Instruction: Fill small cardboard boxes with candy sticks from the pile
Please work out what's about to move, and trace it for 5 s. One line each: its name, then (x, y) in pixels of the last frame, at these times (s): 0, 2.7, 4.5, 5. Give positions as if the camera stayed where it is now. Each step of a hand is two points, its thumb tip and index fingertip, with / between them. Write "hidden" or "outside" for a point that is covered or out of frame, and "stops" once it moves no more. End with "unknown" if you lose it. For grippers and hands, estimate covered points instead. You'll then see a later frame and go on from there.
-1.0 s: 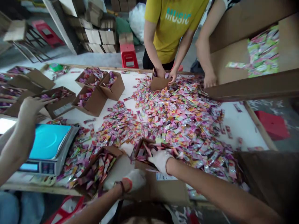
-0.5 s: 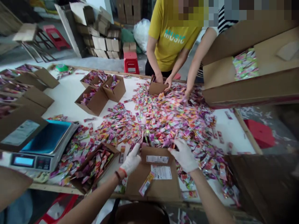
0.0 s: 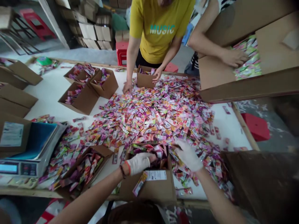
small open cardboard box filled with candy sticks: (149, 159) (90, 171) (89, 184) (89, 184)
foldable brown cardboard box with white label: (149, 186) (149, 186) (160, 166) (163, 182)
left hand: (157, 160)/(158, 167) (58, 175)/(63, 167) (123, 164)/(121, 153) (137, 199)/(131, 175)
right hand: (173, 148)/(170, 147) (110, 158)/(105, 150) (190, 193)/(185, 184) (188, 196)/(185, 185)

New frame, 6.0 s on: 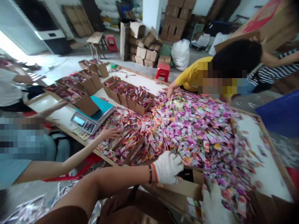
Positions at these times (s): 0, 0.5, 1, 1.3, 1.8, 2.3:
foldable brown cardboard box with white label: (185, 185) (152, 170) (153, 169) (170, 176) (171, 176) (172, 174)
left hand: (184, 182)/(181, 168) (181, 186)/(182, 176) (185, 181)/(184, 172) (190, 199)/(191, 170) (189, 199)/(191, 168) (188, 197)/(189, 169)

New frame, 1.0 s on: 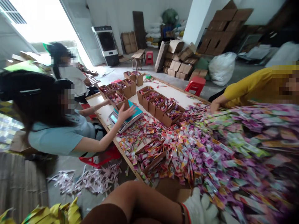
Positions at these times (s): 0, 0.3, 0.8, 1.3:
foldable brown cardboard box with white label: (173, 193) (194, 213) (195, 213) (198, 212)
left hand: outside/(216, 217) outside/(228, 220) outside/(229, 218) outside/(226, 217)

